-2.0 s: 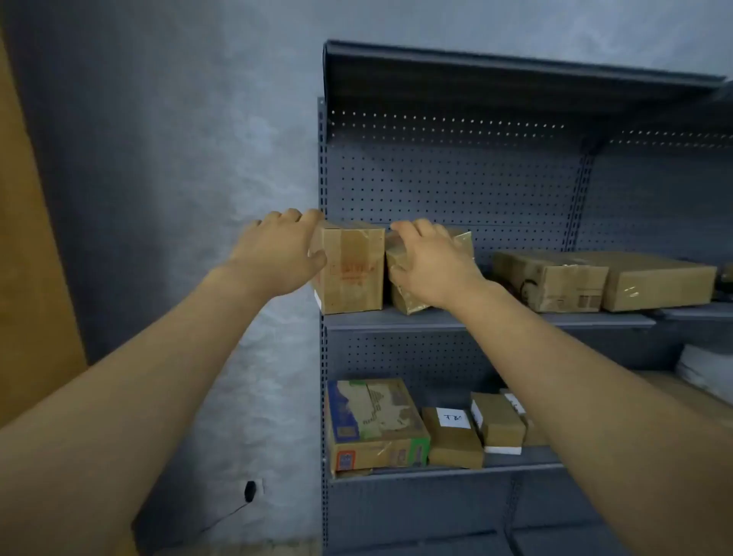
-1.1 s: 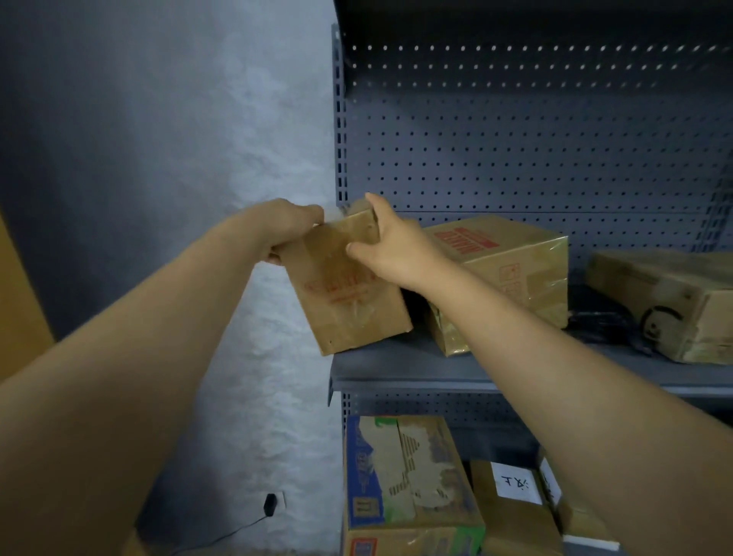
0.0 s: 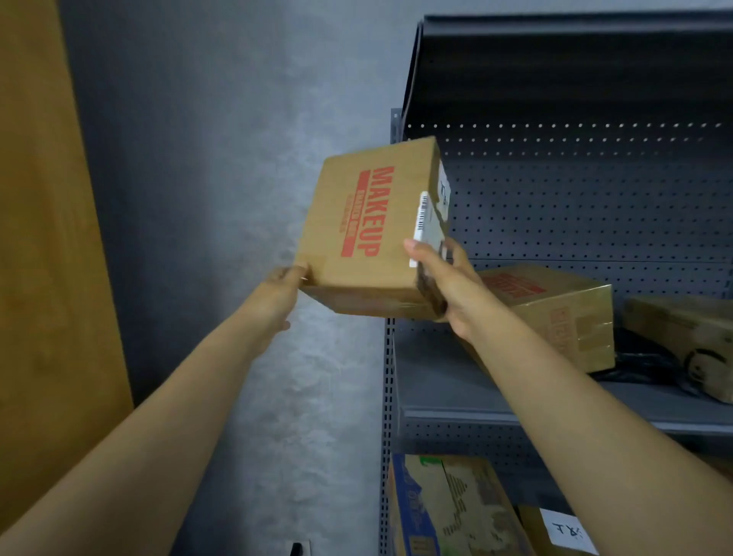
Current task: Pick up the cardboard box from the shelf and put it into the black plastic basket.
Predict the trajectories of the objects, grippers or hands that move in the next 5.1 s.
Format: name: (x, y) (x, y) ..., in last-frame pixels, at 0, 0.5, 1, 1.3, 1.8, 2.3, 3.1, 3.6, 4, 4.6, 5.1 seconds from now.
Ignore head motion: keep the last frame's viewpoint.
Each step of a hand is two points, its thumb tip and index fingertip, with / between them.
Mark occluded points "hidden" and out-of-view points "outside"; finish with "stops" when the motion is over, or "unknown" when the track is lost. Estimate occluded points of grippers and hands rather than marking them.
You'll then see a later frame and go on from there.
small MAKEUP cardboard box with torn white note: (373, 227) (409, 252) (417, 301) (429, 305) (440, 297) stops
taped MAKEUP cardboard box with shipping label and handwritten note: (547, 318) (547, 318) (547, 318) (547, 318) (540, 326) (597, 256) (653, 230) (642, 214) (635, 233) (652, 222) outside
left hand: (307, 258)/(301, 269) (393, 285)/(371, 252) (395, 340)/(384, 304) (406, 355)/(392, 366) (506, 293)/(485, 324) (564, 257)/(520, 270) (694, 254)/(616, 219) (722, 183)/(518, 230) (649, 214)/(550, 236) (716, 230)/(591, 246) outside/(717, 263)
right hand: (397, 235)/(422, 236) (422, 284)/(455, 253) (430, 329)/(464, 300) (504, 274)/(498, 282) (578, 279)/(586, 304) (691, 226)/(628, 247) (642, 277)/(713, 215) (660, 304)/(634, 279) (726, 241)/(728, 200) outside/(662, 255) outside

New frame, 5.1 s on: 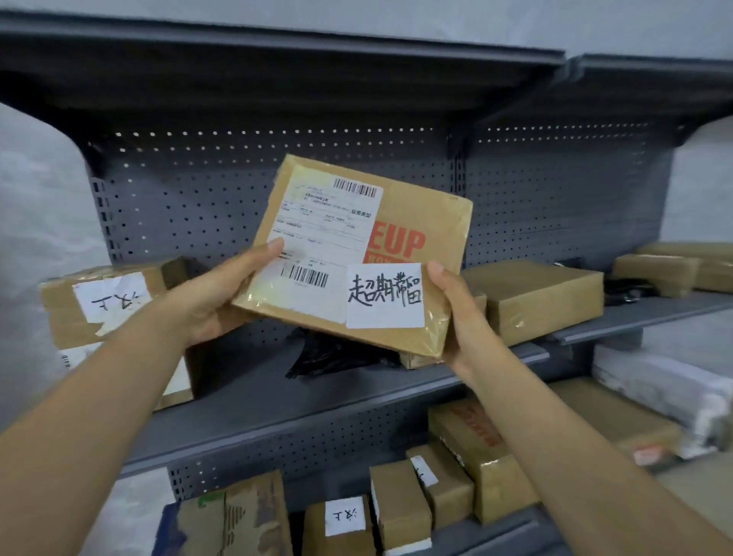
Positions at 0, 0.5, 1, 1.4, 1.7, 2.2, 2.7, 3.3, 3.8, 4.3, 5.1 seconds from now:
taped MAKEUP cardboard box with shipping label and handwritten note: (355, 257) (700, 434) hidden hidden hidden hidden hidden hidden hidden hidden hidden
left hand: (294, 247)/(309, 263) (533, 426)/(576, 398) unknown
right hand: (421, 266)/(414, 267) outside unknown

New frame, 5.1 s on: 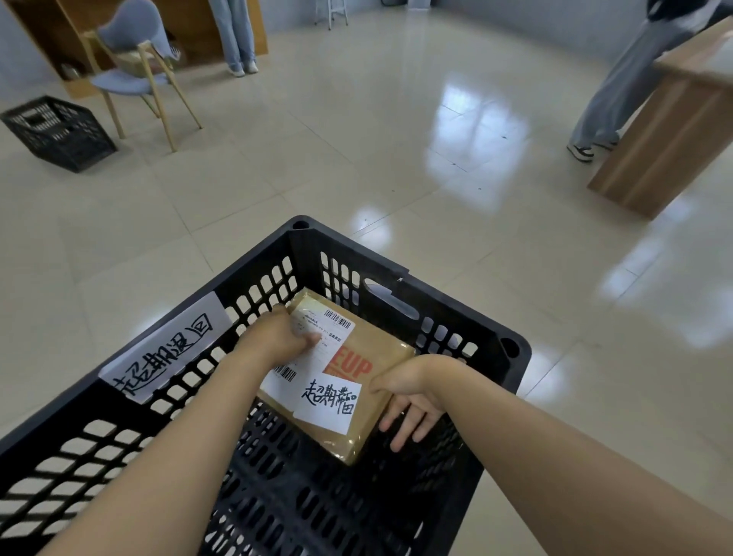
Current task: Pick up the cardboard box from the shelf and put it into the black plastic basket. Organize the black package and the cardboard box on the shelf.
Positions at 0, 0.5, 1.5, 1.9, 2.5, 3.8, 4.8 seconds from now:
left hand: (317, 333)/(286, 313) (329, 316)/(318, 301) unknown
right hand: (369, 383)/(378, 401) (371, 346)/(376, 337) unknown

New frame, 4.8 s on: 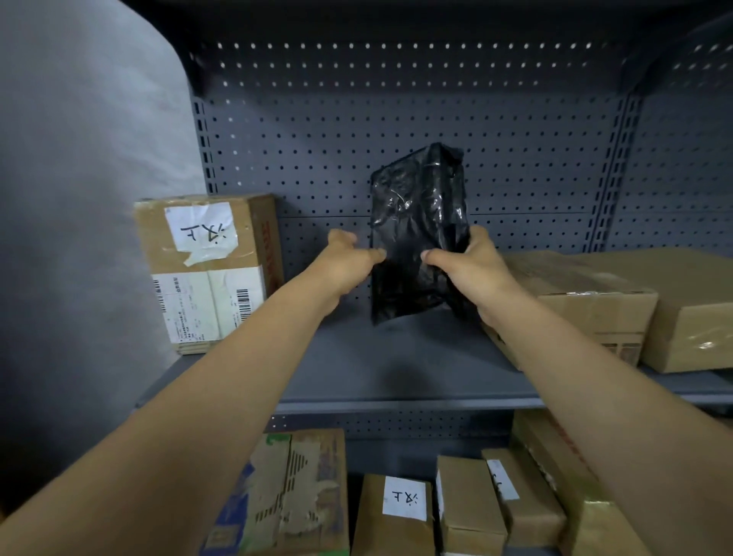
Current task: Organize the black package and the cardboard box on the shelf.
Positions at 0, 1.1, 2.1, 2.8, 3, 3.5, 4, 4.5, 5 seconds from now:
black plastic package with white label: (419, 233) (410, 224) (420, 260) (486, 255) stops
SF cardboard box with QR code: (578, 306) (578, 306) (578, 306) (570, 317) (587, 296) (622, 225) (649, 173) (594, 197) (559, 261)
left hand: (389, 245)/(361, 237) (389, 230)/(377, 226) (407, 265)/(384, 256) (532, 267)/(511, 301) (569, 262)/(551, 298) (571, 238)/(546, 237) outside/(618, 174) (573, 180)/(522, 196) (573, 263)/(480, 236)
right hand: (421, 250)/(444, 234) (439, 258)/(444, 234) (445, 274)/(471, 230) (599, 274)/(607, 274) (617, 265)/(620, 246) (699, 232)/(634, 245) (627, 239)/(703, 162) (681, 212)/(685, 168) (590, 309)/(589, 282)

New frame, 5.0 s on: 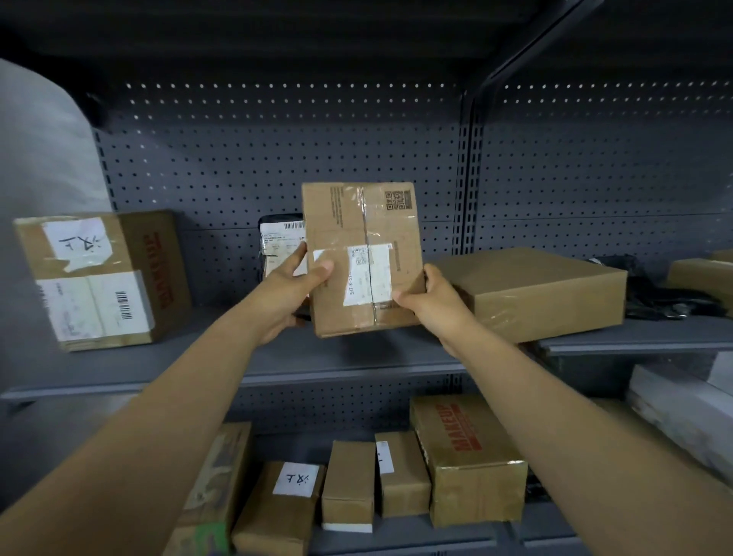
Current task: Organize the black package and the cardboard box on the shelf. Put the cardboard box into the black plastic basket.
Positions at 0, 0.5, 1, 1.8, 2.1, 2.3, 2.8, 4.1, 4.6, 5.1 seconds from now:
SF cardboard box with QR code: (363, 258) (334, 282) (323, 275) (323, 275) (323, 275) (323, 275) (323, 275) (323, 275) hidden hidden
large flat plain cardboard box: (530, 293) (530, 293) (530, 293) (493, 288) (484, 230) (496, 207) (505, 205) (559, 221) outside hidden
left hand: (344, 258)/(313, 240) (317, 316)/(283, 286) (404, 303)/(401, 318) (475, 279)/(475, 294) (468, 243)/(461, 245) (468, 235)/(465, 225) (560, 214)/(507, 216) (539, 185)/(544, 213) outside unknown
right hand: (391, 296)/(402, 276) (373, 317)/(381, 287) (444, 263)/(458, 220) (594, 268)/(590, 269) (619, 232)/(597, 243) (617, 225)/(590, 237) (555, 231)/(617, 184) (703, 222)/(668, 241) outside unknown

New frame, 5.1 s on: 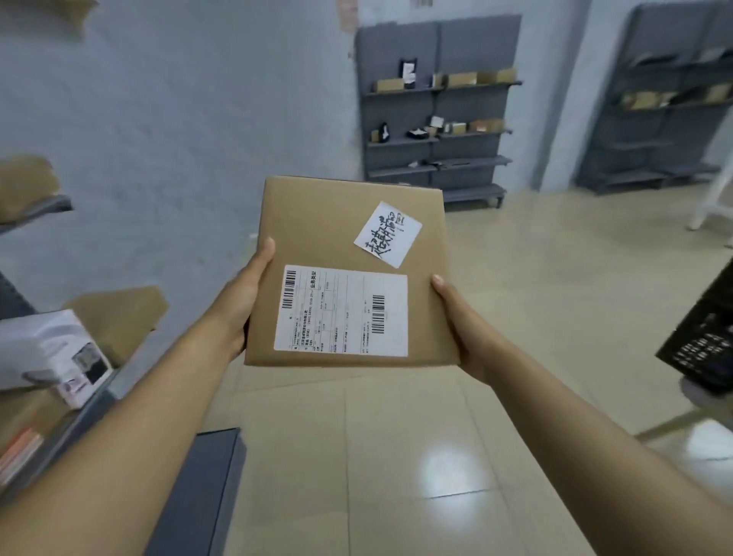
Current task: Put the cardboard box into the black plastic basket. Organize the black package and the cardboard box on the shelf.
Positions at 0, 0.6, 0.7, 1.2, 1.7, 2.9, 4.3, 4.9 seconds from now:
large flat plain cardboard box: (353, 273) (683, 232) (706, 217) outside outside outside hidden hidden
left hand: (276, 239)/(307, 263) (628, 193)/(632, 220) (653, 179)/(655, 205) outside outside outside outside outside
right hand: (432, 278)/(408, 293) outside outside outside outside outside outside outside

